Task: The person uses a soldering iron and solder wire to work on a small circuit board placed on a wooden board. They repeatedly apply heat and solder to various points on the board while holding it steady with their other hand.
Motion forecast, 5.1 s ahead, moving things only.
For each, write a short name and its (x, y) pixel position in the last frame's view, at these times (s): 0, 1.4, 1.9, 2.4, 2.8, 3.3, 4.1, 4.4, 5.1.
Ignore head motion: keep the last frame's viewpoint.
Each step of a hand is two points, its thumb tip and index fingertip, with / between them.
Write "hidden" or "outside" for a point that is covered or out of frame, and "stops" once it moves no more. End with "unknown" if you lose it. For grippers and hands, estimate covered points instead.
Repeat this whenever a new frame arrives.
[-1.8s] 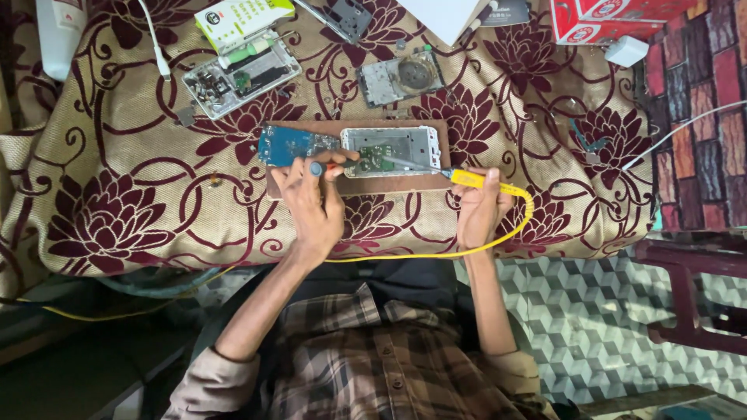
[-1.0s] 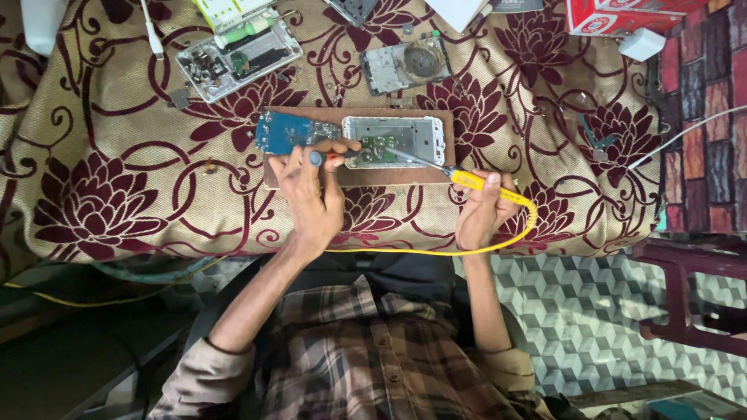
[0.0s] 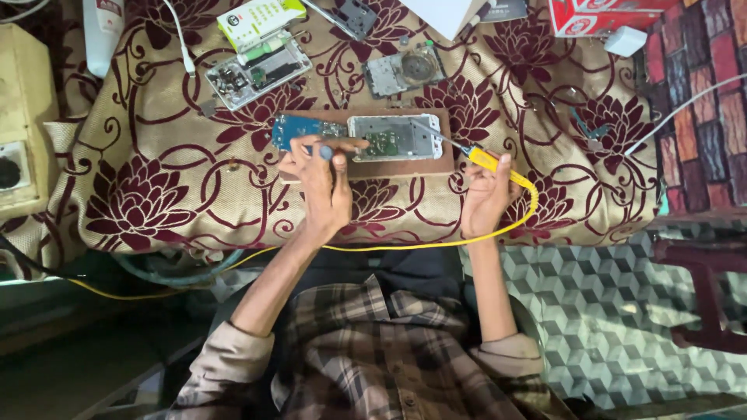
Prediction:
small dark-handled screwdriver: (333, 152) (359, 126) (364, 126) (365, 142) (366, 156) (353, 140) (338, 158) (350, 116) (331, 127)
small green circuit board: (382, 144) (383, 131) (382, 136) (398, 140) stops
left hand: (345, 154)/(351, 150) (351, 135)/(350, 127) (360, 130)/(356, 124) (373, 146)/(369, 143) (369, 153)/(365, 139) (369, 136)/(374, 137) (329, 105)/(336, 138) (363, 126)/(347, 121) (344, 124)/(340, 134)
right hand: (509, 159)/(492, 158) (508, 153)/(492, 156) (514, 154)/(493, 154) (519, 157)/(498, 158) (516, 158)/(497, 159) (504, 158)/(485, 158) (497, 155)/(480, 157) (494, 155)/(478, 154) (496, 161)/(475, 157)

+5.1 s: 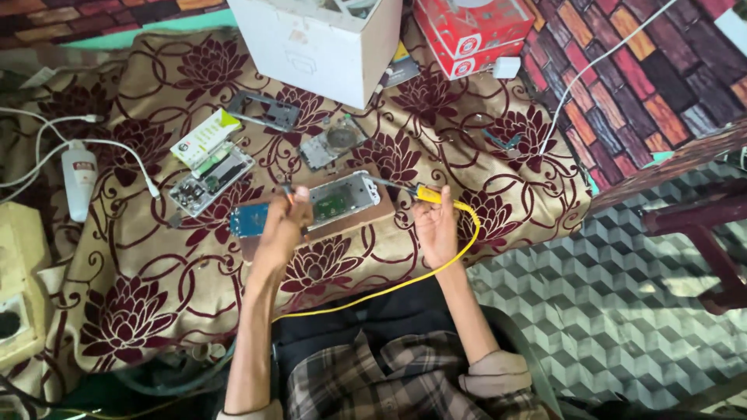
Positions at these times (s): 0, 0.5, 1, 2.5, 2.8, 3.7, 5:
yellow soldering iron: (425, 192) (431, 192) (433, 195) (421, 186) (403, 168) (383, 144) (400, 132)
small dark-handled screwdriver: (293, 203) (297, 191) (306, 191) (300, 206) (298, 215) (299, 222) (300, 221)
small green circuit board: (331, 203) (331, 203) (330, 203) (323, 208) stops
left hand: (303, 197)/(304, 207) (275, 179)/(291, 183) (301, 188)/(313, 195) (300, 203)/(308, 204) (294, 210)/(303, 210) (295, 217)/(303, 219) (296, 216)/(304, 221)
right hand: (450, 189)/(430, 191) (457, 189)/(436, 190) (460, 189)/(439, 189) (441, 191)/(429, 186) (426, 168)/(413, 164) (391, 141)/(387, 141) (411, 125)/(405, 131)

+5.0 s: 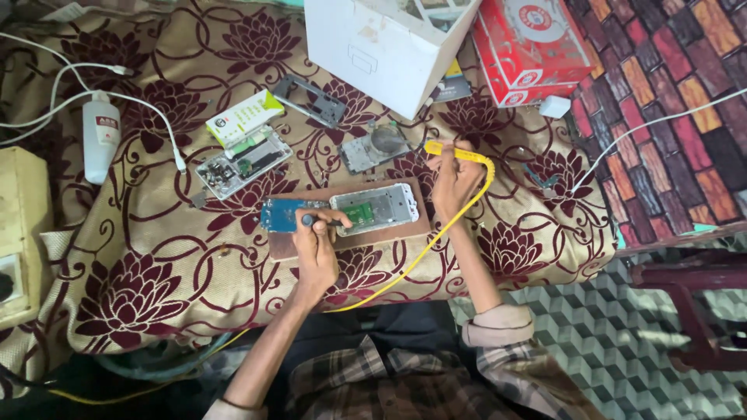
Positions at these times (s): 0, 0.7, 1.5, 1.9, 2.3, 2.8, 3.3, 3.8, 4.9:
yellow soldering iron: (433, 147) (422, 143) (442, 212) (453, 218) (453, 221) (450, 219) (443, 216) (439, 219) (441, 209)
small dark-handled screwdriver: (322, 220) (322, 219) (321, 216) (321, 220) (331, 223) (321, 219) (319, 215) (311, 219) (303, 218)
left hand: (319, 215)/(326, 221) (319, 213)/(326, 218) (310, 213)/(318, 212) (309, 217)/(319, 218) (320, 217)/(328, 221) (307, 217)/(317, 216) (313, 209)/(319, 211) (301, 219)/(309, 216) (285, 216)/(294, 214)
right hand: (446, 143)/(437, 147) (432, 142)/(424, 143) (476, 197)/(457, 207) (488, 209)/(467, 215) (490, 211)/(469, 216) (487, 212)/(468, 217) (478, 207)/(457, 214) (473, 211)/(459, 217) (477, 204)/(456, 209)

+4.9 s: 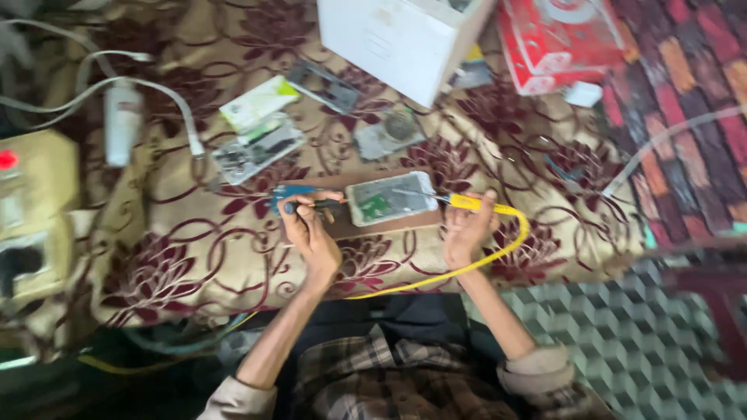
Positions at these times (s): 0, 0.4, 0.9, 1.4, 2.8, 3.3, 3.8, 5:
small dark-handled screwdriver: (314, 205) outside (315, 184) (346, 184) (180, 185) hidden hidden (346, 205)
left hand: (297, 203)/(306, 201) outside (293, 175)/(303, 178) (334, 175)/(344, 180) (149, 183)/(173, 181) (239, 313)/(277, 307) (370, 209)/(364, 209) (355, 213)/(343, 180)

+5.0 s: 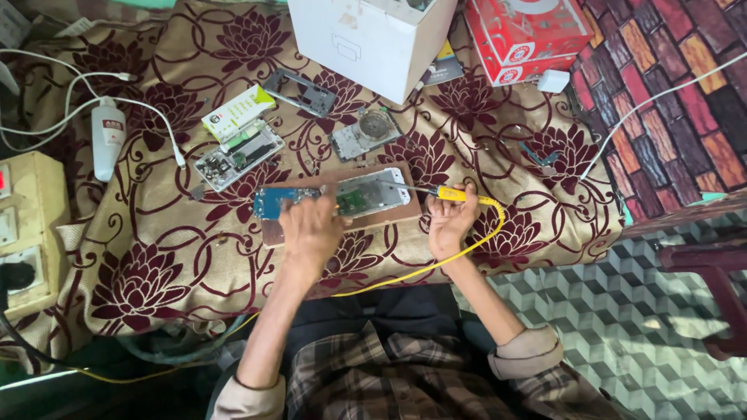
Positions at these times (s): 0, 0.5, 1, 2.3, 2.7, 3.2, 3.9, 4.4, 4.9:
yellow soldering iron: (446, 192) (434, 194) (429, 203) (436, 193) (435, 193) (429, 199) (398, 203) (408, 200) (397, 230)
small dark-handled screwdriver: (334, 207) (307, 184) (308, 189) (211, 199) (227, 202) (262, 197) (277, 203) (274, 205) (280, 205)
left hand: (344, 214)/(329, 183) (304, 181)/(318, 185) (299, 184)/(311, 183) (188, 202)/(211, 194) (205, 197)/(226, 196) (249, 191)/(266, 189) (269, 200)/(283, 198) (270, 200)/(283, 198) (278, 204)/(289, 197)
right hand: (472, 185)/(460, 187) (467, 186)/(444, 191) (463, 191)/(442, 198) (474, 191)/(447, 188) (472, 190)/(445, 189) (463, 196)/(440, 191) (428, 197)/(408, 198) (445, 194)/(419, 194) (423, 223)/(409, 223)

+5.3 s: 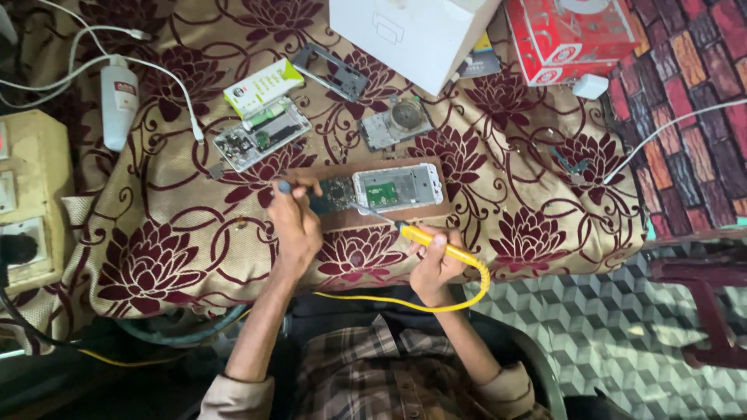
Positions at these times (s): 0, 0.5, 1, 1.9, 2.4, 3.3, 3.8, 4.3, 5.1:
yellow soldering iron: (410, 232) (413, 243) (407, 243) (411, 239) (412, 240) (413, 237) (411, 236) (409, 237) (393, 214)
small dark-handled screwdriver: (299, 190) (327, 183) (307, 181) (304, 180) (304, 180) (306, 178) (305, 177) (305, 177) (322, 182)
left hand: (293, 187)/(304, 181) (321, 182)/(334, 184) (300, 178)/(315, 178) (300, 178)/(310, 179) (305, 179)/(312, 177) (309, 180)/(315, 178) (307, 180)/(313, 175) (307, 182)/(316, 176) (319, 200)/(327, 186)
right hand: (439, 235)/(424, 229) (445, 255)/(432, 242) (434, 249)/(421, 243) (434, 245)/(422, 242) (436, 244)/(425, 243) (438, 240)/(427, 240) (435, 238)/(426, 239) (435, 238)/(425, 238) (400, 200)/(409, 225)

